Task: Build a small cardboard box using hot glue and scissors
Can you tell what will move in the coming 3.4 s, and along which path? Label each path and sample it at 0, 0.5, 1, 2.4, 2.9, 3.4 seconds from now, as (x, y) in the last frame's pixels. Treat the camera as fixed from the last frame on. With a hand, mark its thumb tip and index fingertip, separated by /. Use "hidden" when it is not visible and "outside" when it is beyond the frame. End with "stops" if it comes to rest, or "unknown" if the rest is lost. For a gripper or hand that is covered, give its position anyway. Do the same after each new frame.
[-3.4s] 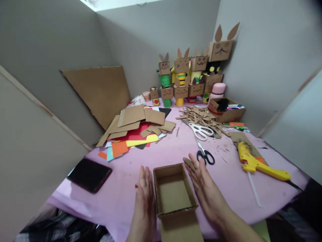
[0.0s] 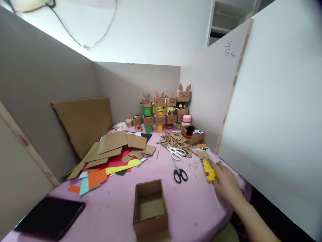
small open cardboard box frame: (150, 207) (150, 207) (150, 207) (151, 195) (152, 196) (153, 197)
yellow hot glue gun: (209, 172) (216, 173) (222, 173) (214, 181) stops
right hand: (216, 177)/(211, 164) (220, 177)/(218, 171) (219, 175)/(220, 168) unknown

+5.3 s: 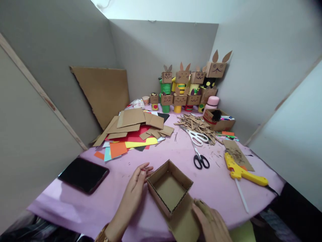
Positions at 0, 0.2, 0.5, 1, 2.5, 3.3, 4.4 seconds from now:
small open cardboard box frame: hidden (170, 190) (174, 190) (168, 192) (177, 187) (175, 189) (175, 189)
flat rectangular cardboard sheet: hidden (186, 216) (195, 196) (172, 186) (172, 190) stops
left hand: (145, 168)/(150, 165) (142, 168)/(148, 166) (141, 170)/(148, 168) (141, 177)/(148, 174) (169, 214)/(157, 160) (162, 223)/(152, 168) (161, 217)/(151, 168)

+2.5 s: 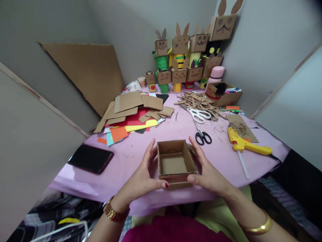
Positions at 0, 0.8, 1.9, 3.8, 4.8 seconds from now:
left hand: (169, 185)/(155, 140) (163, 193)/(151, 147) (163, 188)/(151, 148) (153, 192)/(145, 164) unknown
right hand: (187, 180)/(190, 139) (189, 190)/(195, 144) (193, 183)/(192, 145) unknown

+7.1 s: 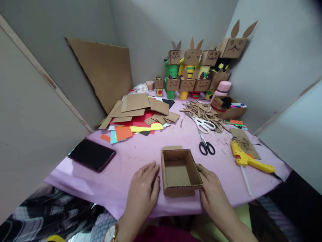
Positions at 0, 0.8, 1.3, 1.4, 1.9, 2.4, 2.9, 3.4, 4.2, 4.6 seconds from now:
small open cardboard box frame: (180, 172) (180, 170) (181, 171) (182, 184) stops
black-handled scissors: (205, 145) (205, 145) (205, 145) (205, 145) (205, 145) (205, 145) (202, 142) (212, 144) (195, 215) (196, 214)
left hand: (157, 177)/(160, 167) (175, 196)/(161, 148) (175, 201)/(160, 149) (172, 197)/(156, 150) (200, 158)/(193, 138) (206, 170)/(203, 151) (205, 167)/(202, 150) (205, 170)/(201, 151) stops
right hand: (201, 182)/(190, 168) (188, 195)/(192, 149) (189, 198)/(193, 149) (193, 200)/(195, 149) (208, 170)/(203, 147) (212, 165)/(204, 151) (204, 146)/(204, 143) (211, 147)/(211, 140) (203, 229)/(190, 226) (204, 225)/(194, 226)

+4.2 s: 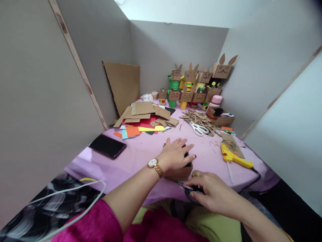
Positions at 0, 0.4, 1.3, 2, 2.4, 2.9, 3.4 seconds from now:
small open cardboard box frame: (180, 169) (180, 169) (180, 169) (180, 169) (180, 169) (180, 169) (172, 147)
black-handled scissors: (188, 190) (189, 191) (213, 190) (208, 190) (208, 187) (216, 165) (208, 160)
right hand: (192, 194)/(183, 194) (193, 194)/(187, 196) (221, 194)/(209, 194) (215, 195)/(203, 193) (213, 190)/(203, 191) (220, 169)/(213, 164) (219, 161)/(217, 155)

